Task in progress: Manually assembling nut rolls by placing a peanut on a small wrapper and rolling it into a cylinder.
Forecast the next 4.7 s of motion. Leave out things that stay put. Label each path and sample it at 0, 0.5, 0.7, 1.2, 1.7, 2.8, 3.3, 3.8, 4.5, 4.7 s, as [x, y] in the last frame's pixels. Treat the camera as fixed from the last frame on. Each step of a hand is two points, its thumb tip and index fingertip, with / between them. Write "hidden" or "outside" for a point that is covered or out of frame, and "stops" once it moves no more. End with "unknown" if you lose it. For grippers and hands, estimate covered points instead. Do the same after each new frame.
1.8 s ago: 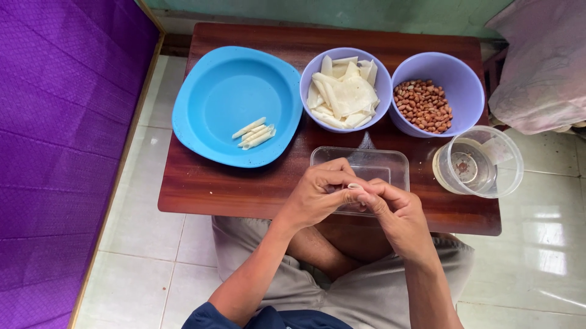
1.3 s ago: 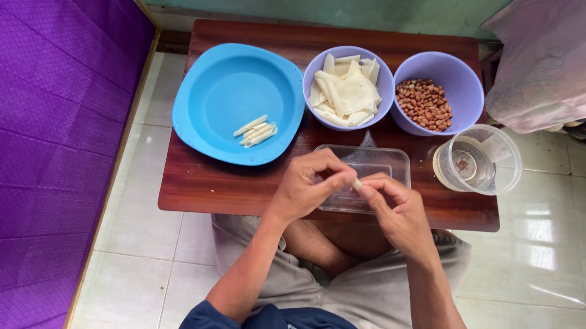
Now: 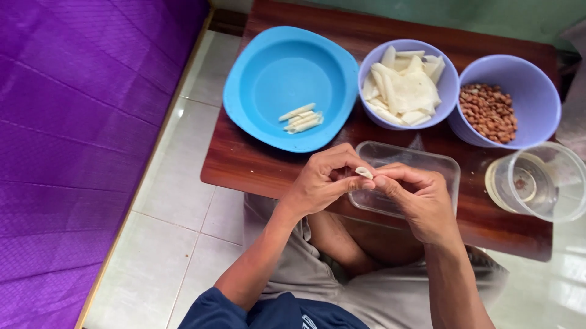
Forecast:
small rolled white wrapper: [364, 173] [330, 167] [329, 168] [397, 172] [412, 174] [410, 178] [398, 177] [292, 100] stops
left hand: [374, 184]/[373, 174] [326, 167]/[326, 159] [341, 180]/[343, 167] [385, 182]/[388, 164] [414, 182]/[415, 174] [403, 172]/[406, 164] [390, 173]/[393, 166] [268, 82]/[272, 74] [282, 104]/[289, 80] [282, 103]/[287, 78]
right hand: [374, 179]/[368, 182] [336, 173]/[333, 172] [341, 179]/[338, 178] [403, 184]/[400, 181] [415, 182]/[407, 181] [409, 185]/[411, 182] [398, 185]/[401, 183] [313, 95]/[314, 102] [304, 95]/[304, 100] [307, 100]/[303, 102]

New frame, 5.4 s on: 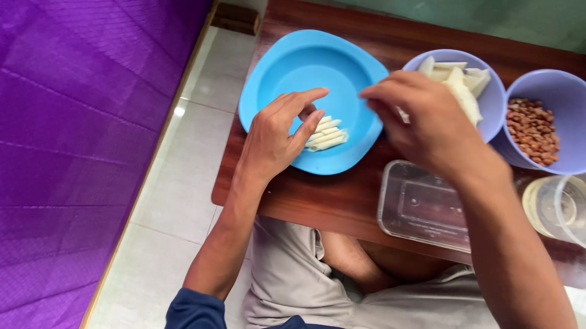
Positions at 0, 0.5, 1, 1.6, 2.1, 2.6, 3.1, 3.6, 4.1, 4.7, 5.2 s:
small square white wrapper: hidden hidden [501, 99] [489, 108] [488, 110] [479, 108] [480, 108] [475, 104] [470, 104] [471, 106] [475, 109]
larger white wrapper sheet: [461, 96] [456, 102] [463, 96] [442, 106] [442, 107] [437, 103] [429, 107] [426, 108] [422, 108] [427, 110] [429, 110]
left hand: [321, 116]/[323, 91] [475, 79]/[484, 62] [476, 92]/[478, 93] [473, 97]/[480, 91] [475, 93]/[472, 98] [473, 95]/[472, 87] [468, 98]/[468, 96] [459, 97]/[460, 98] [448, 96]/[453, 100] [453, 95]/[460, 104] [461, 99]/[464, 102]
right hand: [375, 110]/[364, 95] [459, 110]/[461, 87] [479, 106]/[480, 95] [503, 95]/[485, 93] [490, 98]/[477, 92] [492, 96]/[481, 95] [476, 103]/[471, 97] [466, 105]/[462, 100] [463, 106]/[457, 100] [464, 103]/[456, 101] [471, 102]/[464, 99]

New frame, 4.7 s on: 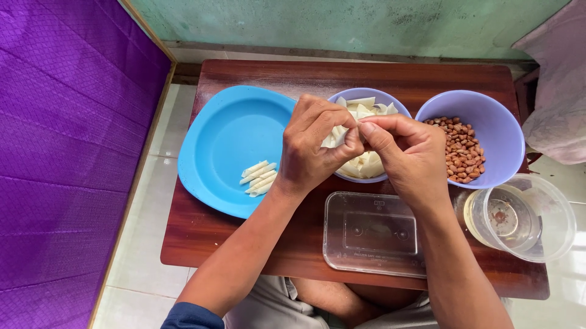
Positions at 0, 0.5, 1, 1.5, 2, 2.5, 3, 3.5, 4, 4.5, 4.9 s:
small square white wrapper: [362, 131] [365, 132] [366, 128] [366, 127] [378, 127] [397, 166] [381, 223] [375, 222] [369, 220] stops
larger white wrapper sheet: [334, 137] [334, 137] [330, 132] [331, 127] [351, 119] [358, 116] stops
left hand: [351, 121]/[353, 130] [358, 124]/[356, 127] [344, 120]/[353, 122] [357, 118]/[356, 114] [351, 113]/[358, 113] [352, 130]/[366, 117] [380, 227]/[392, 216] [366, 241]/[366, 231] [390, 212]/[397, 207] [399, 151]/[407, 154] [392, 154]/[411, 152]
right hand: [368, 125]/[362, 124] [374, 123]/[370, 121] [381, 116]/[376, 115] [381, 114]/[374, 114] [405, 108]/[396, 112] [422, 163]/[419, 153] [408, 241]/[399, 228] [383, 235]/[388, 235] [449, 210]/[443, 199] [408, 145]/[404, 133] [423, 134]/[424, 123]

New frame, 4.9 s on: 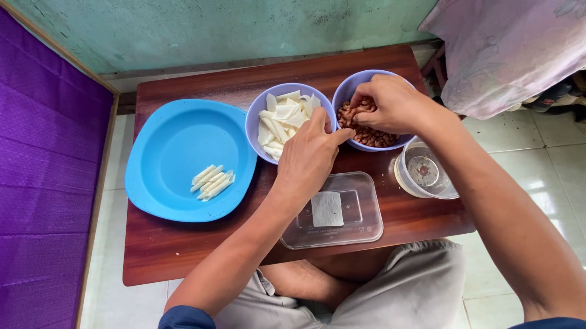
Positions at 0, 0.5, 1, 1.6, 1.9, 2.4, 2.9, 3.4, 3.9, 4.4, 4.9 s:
left hand: [333, 143]/[349, 137] [332, 140]/[350, 135] [332, 141]/[350, 134] [331, 142]/[348, 135] [332, 142]/[351, 135] [340, 140]/[340, 119] [341, 137]/[346, 119] [348, 136]/[356, 123] [357, 141]/[365, 129] [339, 218]/[346, 214] [325, 232]/[322, 222]
right hand: [360, 118]/[359, 108] [379, 113]/[372, 103] [372, 121]/[368, 102] [354, 116]/[353, 105] [362, 125]/[354, 117] [356, 126]/[349, 111] [378, 106]/[372, 97] [374, 121]/[375, 125] [368, 129]/[364, 126] [354, 210]/[347, 206] [340, 226]/[337, 225]

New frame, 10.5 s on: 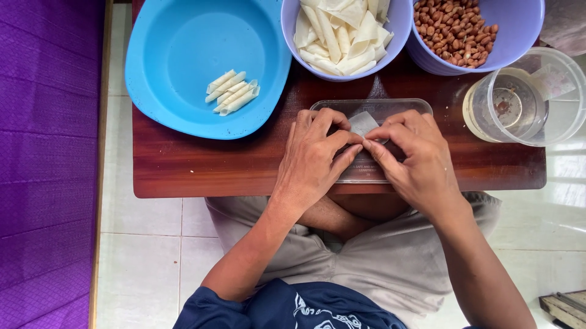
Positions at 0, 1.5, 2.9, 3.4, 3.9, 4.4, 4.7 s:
small square white wrapper: [363, 126] [363, 122] [355, 129] [356, 130] [354, 133] [346, 132] [347, 127]
left hand: [357, 148]/[357, 144] [358, 142]/[353, 139] [355, 146]/[350, 143] [358, 144]/[351, 141] [356, 141]/[351, 138] [349, 140]/[348, 127] [347, 136]/[345, 134]
right hand: [369, 146]/[368, 137] [368, 138]/[366, 139] [368, 141]/[362, 139] [370, 140]/[364, 134] [363, 131]/[363, 130] [362, 133]/[355, 127] [358, 129]/[355, 123]

